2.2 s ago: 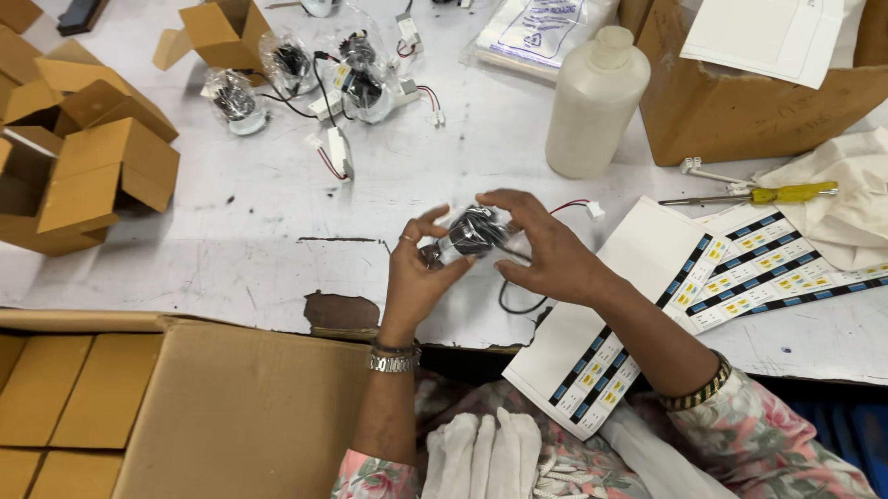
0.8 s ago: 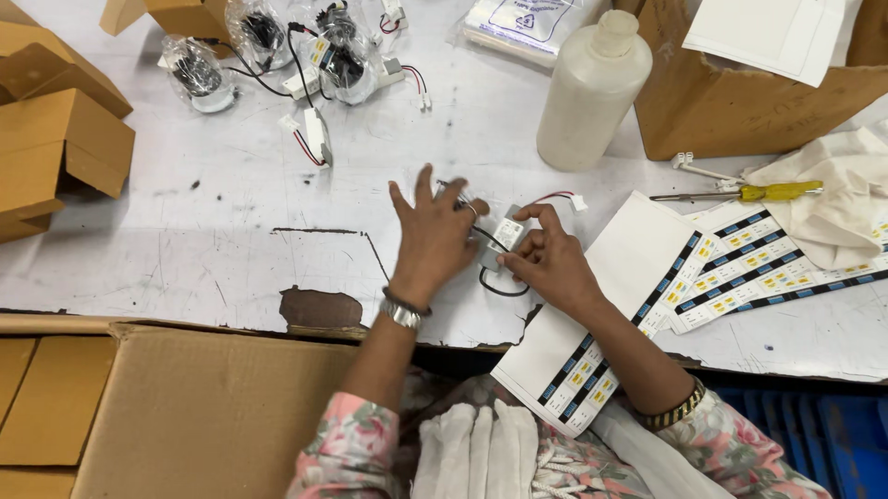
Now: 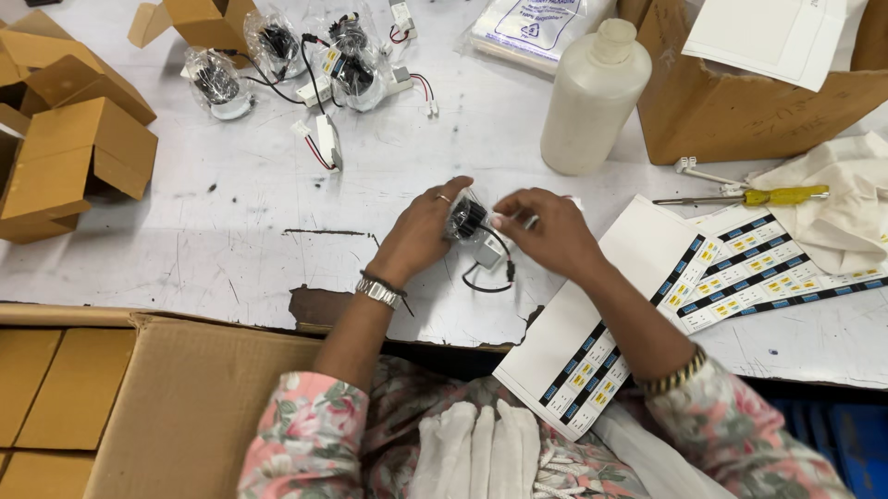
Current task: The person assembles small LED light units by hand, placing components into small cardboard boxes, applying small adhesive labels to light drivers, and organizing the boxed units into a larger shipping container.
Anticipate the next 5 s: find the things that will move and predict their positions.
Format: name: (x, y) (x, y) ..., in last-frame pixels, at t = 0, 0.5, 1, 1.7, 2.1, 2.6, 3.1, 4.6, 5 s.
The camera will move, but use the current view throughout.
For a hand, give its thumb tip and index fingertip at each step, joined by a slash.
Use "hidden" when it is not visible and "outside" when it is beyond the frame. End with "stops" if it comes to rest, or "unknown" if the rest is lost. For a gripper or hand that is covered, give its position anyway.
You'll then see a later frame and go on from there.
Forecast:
partly used label sheet: (610, 316) (610, 316) (610, 316) (610, 316) (610, 316) (622, 315) (635, 321) (625, 275) (642, 266)
small adhesive label: hidden hidden hidden hidden hidden hidden hidden (679, 299) (519, 260)
left hand: (442, 241)/(465, 180) (435, 242)/(448, 184) (468, 218)/(455, 213) (442, 195)/(441, 194) (442, 230)/(439, 216) (610, 299)/(604, 262) (626, 325)/(636, 253) (572, 304)/(568, 287) (473, 268)/(471, 255)
right hand: (495, 226)/(498, 211) (470, 205)/(469, 190) (465, 174)/(465, 173) (457, 199)/(447, 180) (551, 248)/(545, 209) (658, 320)/(654, 304) (655, 339)/(668, 310) (708, 292)/(703, 294) (545, 253)/(544, 257)

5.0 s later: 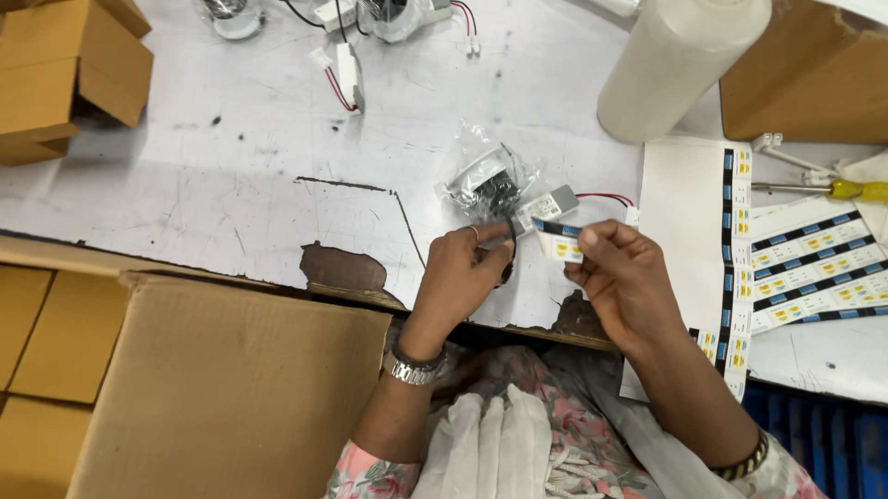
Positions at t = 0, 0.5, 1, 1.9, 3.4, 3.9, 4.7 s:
bagged LED light with wired driver: (488, 187) (513, 190) (521, 204) (519, 206) (518, 204) (518, 206) (517, 221)
small adhesive label: (559, 241) (534, 249) (539, 260) (538, 263) (551, 264) stops
left hand: (505, 244)/(503, 228) (527, 268)/(516, 227) (510, 257)/(527, 243) (517, 261)/(527, 246) (544, 259)/(556, 271) (544, 262)/(554, 275) (547, 266)/(563, 269)
right hand: (591, 238)/(588, 241) (565, 239)/(561, 241) (564, 251)/(563, 252) unknown

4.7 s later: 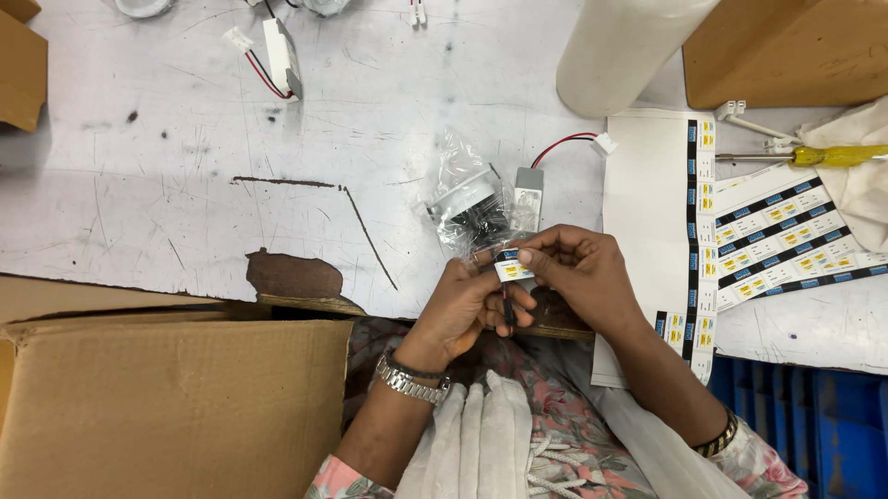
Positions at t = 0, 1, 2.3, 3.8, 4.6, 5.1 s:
left hand: (509, 263)/(526, 262) (495, 254)/(521, 262) (515, 270)/(533, 252) (508, 269)/(525, 259) (504, 263)/(515, 266) (496, 259)/(500, 261)

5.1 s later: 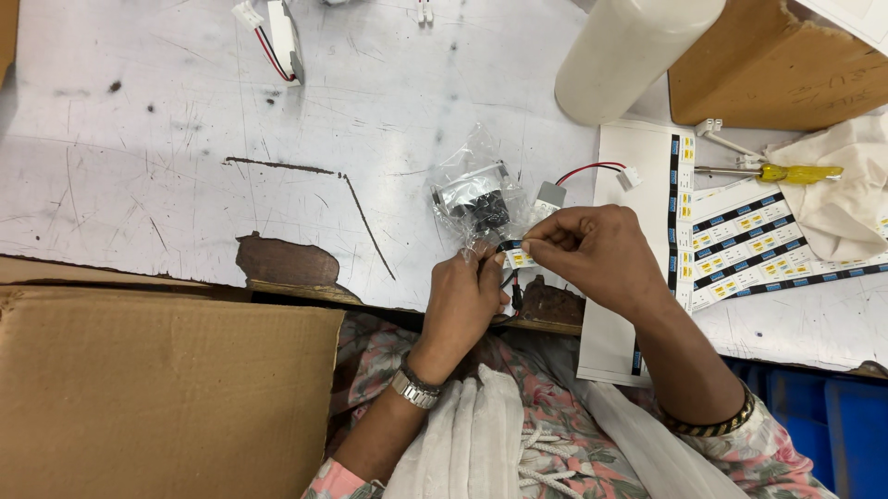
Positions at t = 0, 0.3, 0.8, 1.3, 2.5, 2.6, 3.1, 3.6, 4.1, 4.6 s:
bagged LED light with wired driver: (479, 202) (479, 201) (477, 201) (477, 198) (487, 179) (492, 173) (501, 179) (499, 180) (493, 185) (496, 189)
small adhesive label: (518, 255) (517, 253) (516, 252) (515, 248) (686, 352) (693, 326) (543, 127) (551, 76) (544, 55) (516, 56)
left hand: (501, 256)/(503, 259) (500, 257)/(503, 258) (500, 257)/(503, 256) (496, 255)/(499, 259) (485, 257)/(452, 205) (477, 251)/(455, 217) (501, 234)/(502, 172) (491, 174)/(477, 175) (480, 179)/(489, 152) (497, 152)/(474, 166)
right hand: (533, 244)/(535, 239) (533, 244)/(533, 239) (530, 242)/(531, 234) (536, 239)/(538, 228) (663, 304)/(681, 307) (671, 286)/(683, 286) (510, 230)/(572, 126) (530, 192)/(579, 79) (516, 168)/(563, 62) (511, 156)/(544, 52)

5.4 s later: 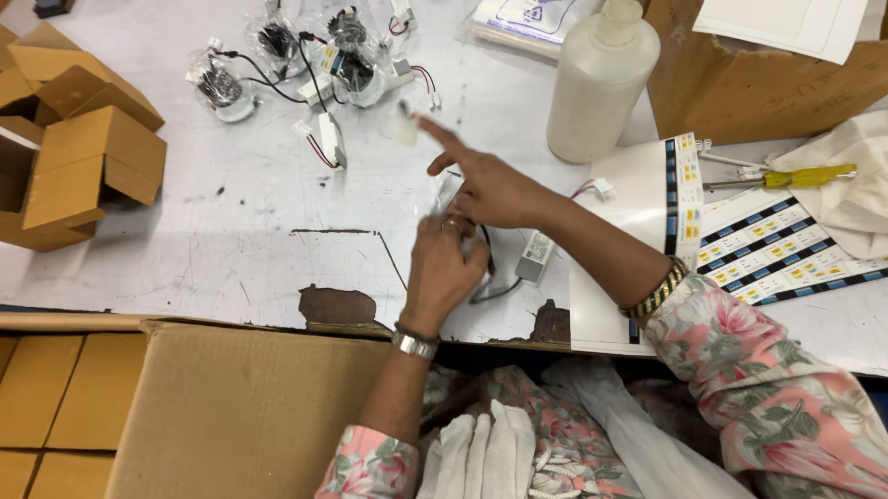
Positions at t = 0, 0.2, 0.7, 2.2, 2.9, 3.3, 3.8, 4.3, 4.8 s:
bagged LED light with wired driver: (451, 205) (445, 226) (464, 215) (490, 243) (491, 244) (492, 244) stops
small adhesive label: (402, 123) (357, 162) (525, 159) (548, 279) (544, 276) (535, 276) stops
left hand: (474, 247)/(467, 238) (476, 250)/(459, 229) (481, 247)/(488, 227) (526, 287)/(533, 280) (530, 302)/(531, 271) stops
right hand: (461, 204)/(422, 119) (451, 217)/(377, 142) (491, 254)/(549, 164) (547, 280)/(561, 262) (542, 274)/(553, 256) (530, 276)/(543, 261) stops

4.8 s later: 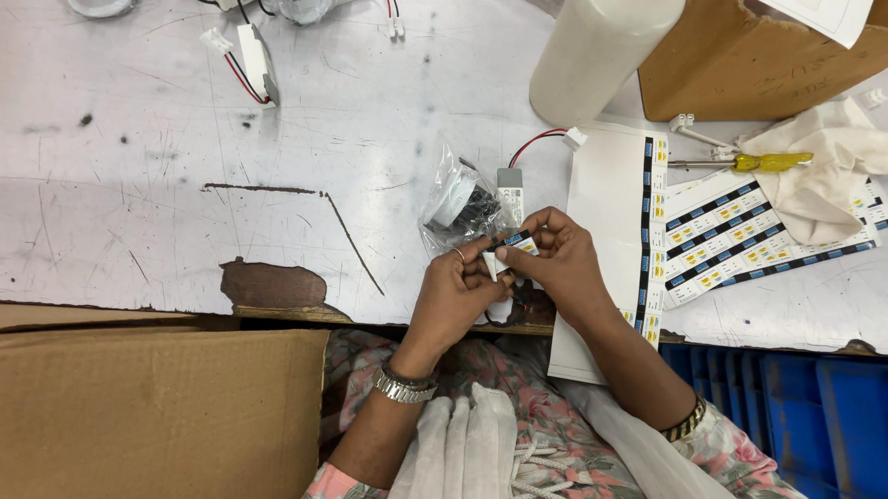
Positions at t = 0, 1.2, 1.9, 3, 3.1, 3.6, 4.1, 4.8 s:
left hand: (505, 284)/(500, 236) (479, 260)/(474, 244) (500, 245)/(516, 254) (506, 254)/(516, 232) (505, 255)/(515, 232) (513, 257)/(521, 237) (515, 268)/(517, 232) (505, 261)/(507, 271)
right hand: (503, 252)/(519, 235) (501, 258)/(516, 214) (513, 256)/(534, 205) (526, 258)/(548, 209) (526, 258)/(548, 208) (530, 255)/(550, 205) (526, 243)/(524, 243) (535, 273)/(529, 213)

